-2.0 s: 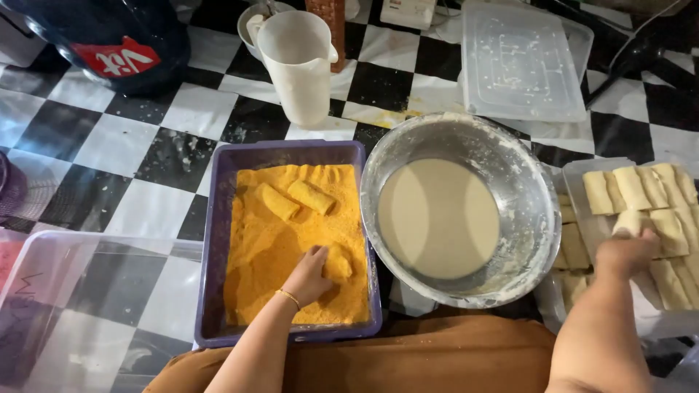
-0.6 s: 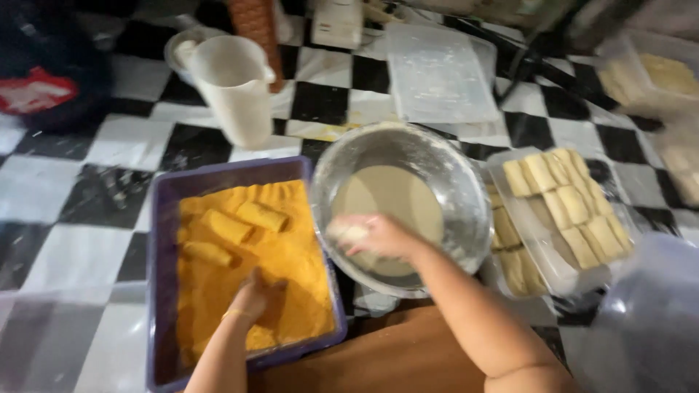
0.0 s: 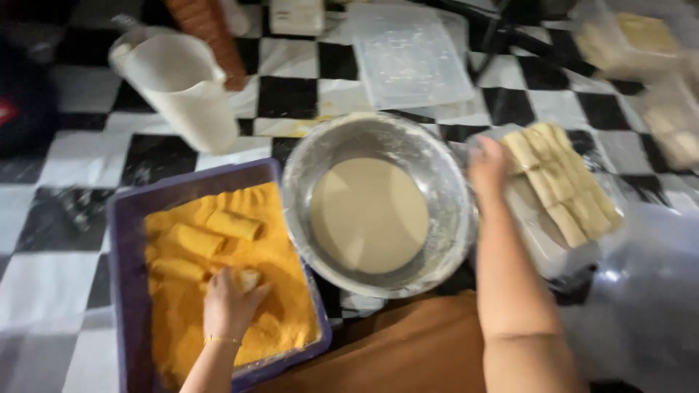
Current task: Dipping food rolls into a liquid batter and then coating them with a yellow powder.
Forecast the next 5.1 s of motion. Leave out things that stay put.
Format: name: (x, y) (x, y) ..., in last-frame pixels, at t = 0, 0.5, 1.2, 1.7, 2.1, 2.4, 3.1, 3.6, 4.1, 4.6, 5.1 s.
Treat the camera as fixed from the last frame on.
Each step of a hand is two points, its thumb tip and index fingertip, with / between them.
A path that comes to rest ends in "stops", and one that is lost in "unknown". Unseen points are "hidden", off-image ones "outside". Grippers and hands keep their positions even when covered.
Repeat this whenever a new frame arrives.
food roll: (247, 282) (253, 294) (258, 264) (259, 212) stops
food roll: hidden (484, 153) (381, 201) (372, 187) (276, 293) (268, 287) (249, 293) (258, 285) (202, 225) (205, 201) (205, 201)
food roll: hidden hidden hidden hidden hidden hidden (527, 137) (383, 199) (367, 215) (279, 282) (250, 283)
left hand: (267, 288)/(238, 275) (251, 288)/(253, 278) (264, 288)/(253, 272) (261, 299)/(233, 282) (256, 279)/(251, 282) (272, 296)/(259, 287) (228, 273)/(235, 261) (266, 302)/(255, 278) (209, 262)/(197, 250) (259, 272)/(254, 281) (257, 302)/(251, 285)
right hand: (476, 154)/(478, 140) (482, 160)/(491, 153) (385, 214)/(382, 197) (355, 192)/(364, 167) (285, 272)/(275, 268) (365, 164)/(362, 160) (519, 142)/(530, 136) (382, 209)/(383, 193) (360, 204)/(359, 204) (285, 282)/(272, 270) (453, 178)/(452, 167)

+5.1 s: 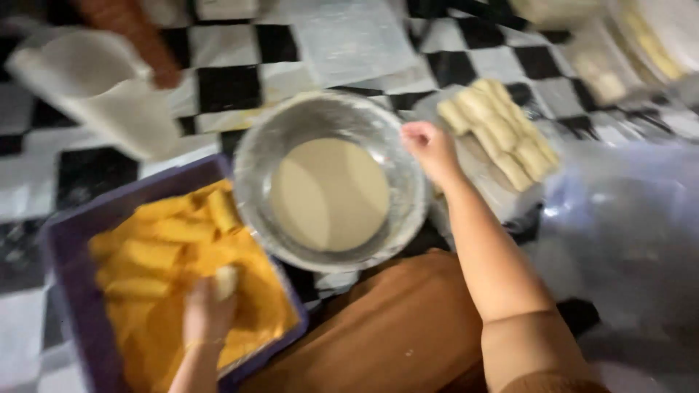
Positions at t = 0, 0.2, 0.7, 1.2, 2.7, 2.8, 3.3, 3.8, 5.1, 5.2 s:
food roll: (225, 282) (230, 292) (238, 291) (242, 277) (175, 212) stops
food roll: hidden hidden (513, 147) (356, 162) (259, 283) (266, 270) (235, 297) (230, 303) (180, 246) (180, 246)
food roll: hidden hidden hidden hidden hidden hidden (533, 144) (519, 153) (347, 170) (337, 171)
left hand: (236, 298)/(227, 284) (224, 276)/(203, 273) (223, 278)/(229, 273) (258, 301)/(242, 289) (248, 271)/(241, 275) (275, 295)/(259, 275) (208, 282)/(194, 304) (234, 300)/(221, 289) (168, 265)/(163, 265) (188, 264)/(175, 267)
right hand: (407, 145)/(404, 135) (497, 164)/(502, 151) (498, 158)/(512, 145) (359, 172)/(362, 162) (260, 261)/(253, 259) (267, 239)/(262, 236) (514, 152)/(524, 137) (520, 162)/(529, 153) (338, 156)/(328, 161) (331, 174)/(324, 169)

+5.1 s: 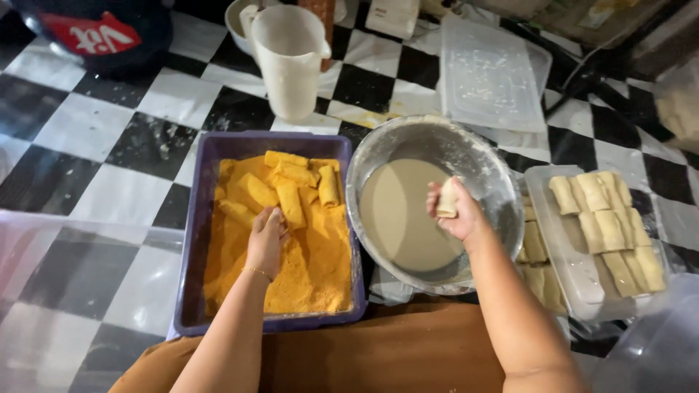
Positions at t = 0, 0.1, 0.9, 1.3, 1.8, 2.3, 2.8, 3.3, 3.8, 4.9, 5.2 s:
food roll: (447, 199) (438, 196) (345, 250) (305, 240) (300, 254) (314, 238) (304, 233) (310, 195) stops
food roll: hidden hidden hidden hidden (639, 260) (659, 255) (467, 193) (441, 210) (435, 201) (404, 211) (409, 201)
left hand: (279, 209)/(271, 208) (291, 216)/(278, 214) (333, 233)/(327, 236) (319, 250)/(300, 242) (277, 230)/(286, 234) (314, 257)/(304, 245) (311, 237)/(301, 233) (304, 213)/(297, 203) (309, 217)/(302, 210) stops
right hand: (445, 183)/(434, 184) (433, 196)/(426, 189) (359, 236)/(358, 231) (557, 204)/(560, 196) (626, 270)/(644, 269) (648, 251)/(650, 260) (466, 189)/(465, 186) (435, 199)/(437, 198) (433, 211)/(439, 199) (392, 202)/(385, 198) (396, 205)/(393, 195)

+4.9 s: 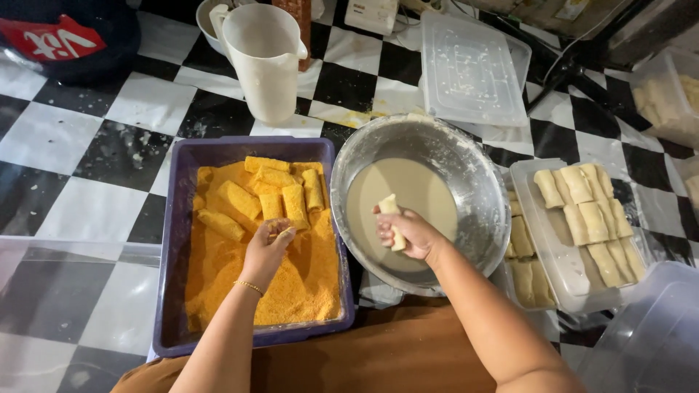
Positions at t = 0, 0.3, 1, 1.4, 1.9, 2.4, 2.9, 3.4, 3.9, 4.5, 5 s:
food roll: (392, 222) (396, 211) (406, 204) (365, 239) (312, 284) (285, 264) (279, 283) (301, 274) (306, 271) (244, 223) (244, 223)
food roll: hidden hidden hidden hidden hidden hidden (590, 215) (550, 179) (427, 214) (414, 205) (330, 267)
left hand: (293, 231)/(288, 228) (290, 230)/(284, 226) (276, 241)/(267, 235) (262, 262)/(253, 254) (278, 255)/(272, 267) (291, 278)/(278, 270) (265, 260)/(267, 266) (296, 293)/(293, 266) (304, 293)/(294, 269) (291, 246)/(279, 242) (298, 250)/(297, 261)
right hand: (380, 214)/(372, 208) (385, 215)/(381, 205) (400, 222)/(410, 179) (367, 263)/(349, 229) (312, 270)/(310, 268) (485, 196)/(484, 190) (587, 223)/(604, 222) (556, 178)/(563, 171) (426, 221)/(428, 209) (411, 191)/(406, 200) (359, 251)/(347, 241)

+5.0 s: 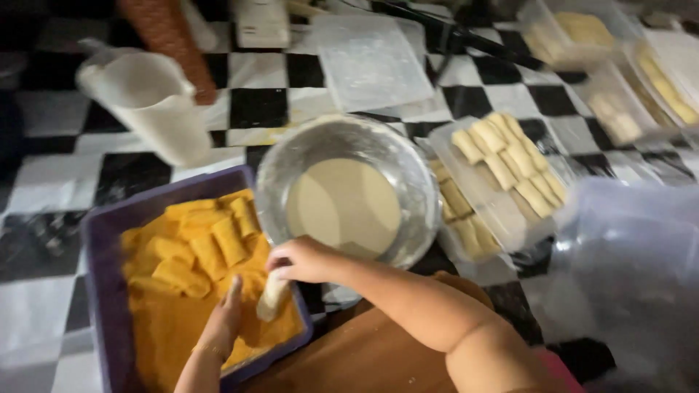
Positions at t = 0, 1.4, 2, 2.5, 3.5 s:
food roll: (273, 293) (258, 308) (176, 260) stops
food roll: hidden (474, 156) (354, 210) (344, 195) (361, 191)
left hand: (241, 286)/(248, 295) (258, 319)/(250, 302) (175, 272)/(153, 269) (261, 296)/(251, 283) (246, 300)/(239, 294)
right hand: (285, 272)/(272, 265) (476, 151)/(480, 149) (354, 212)/(356, 204) (337, 192)/(336, 192) (357, 166)/(345, 175)

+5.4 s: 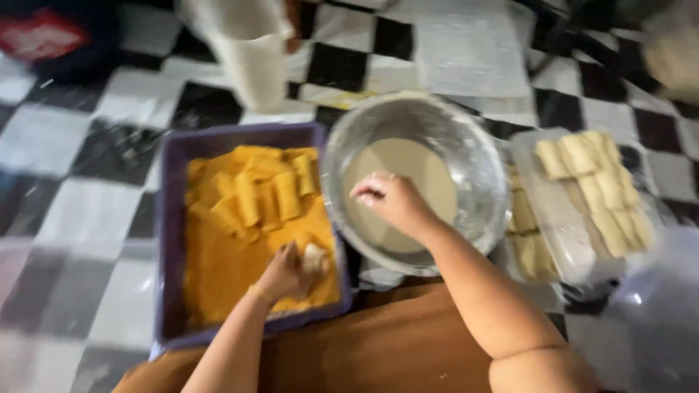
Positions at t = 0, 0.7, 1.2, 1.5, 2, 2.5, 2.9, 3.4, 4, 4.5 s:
food roll: (313, 260) (299, 265) (301, 272) (275, 270) (214, 278) (214, 278) (214, 278) (214, 278) (214, 278) hidden
food roll: hidden (545, 153) (433, 169) (408, 196) (407, 184) (310, 269) (275, 258) (285, 278) (302, 272) (232, 242)
food roll: hidden hidden (551, 161) (551, 161) (551, 161) (551, 161) (551, 161) (559, 158) (498, 145) (417, 199)
left hand: (309, 266)/(294, 251) (271, 243)/(277, 249) (299, 294)/(293, 258) (263, 287)/(265, 264) (293, 274)/(277, 259) (283, 243)/(287, 261) (282, 273)/(270, 263) (267, 248)/(264, 255) (297, 290)/(297, 260) (253, 255)/(229, 250)
right hand: (362, 202)/(357, 198) (537, 161)/(550, 158) (439, 165)/(445, 164) (410, 205)/(412, 194) (399, 177)/(399, 163) (314, 257)/(311, 255) (444, 163)/(440, 157) (562, 165)/(588, 159) (502, 149)/(505, 146) (417, 202)/(420, 190)

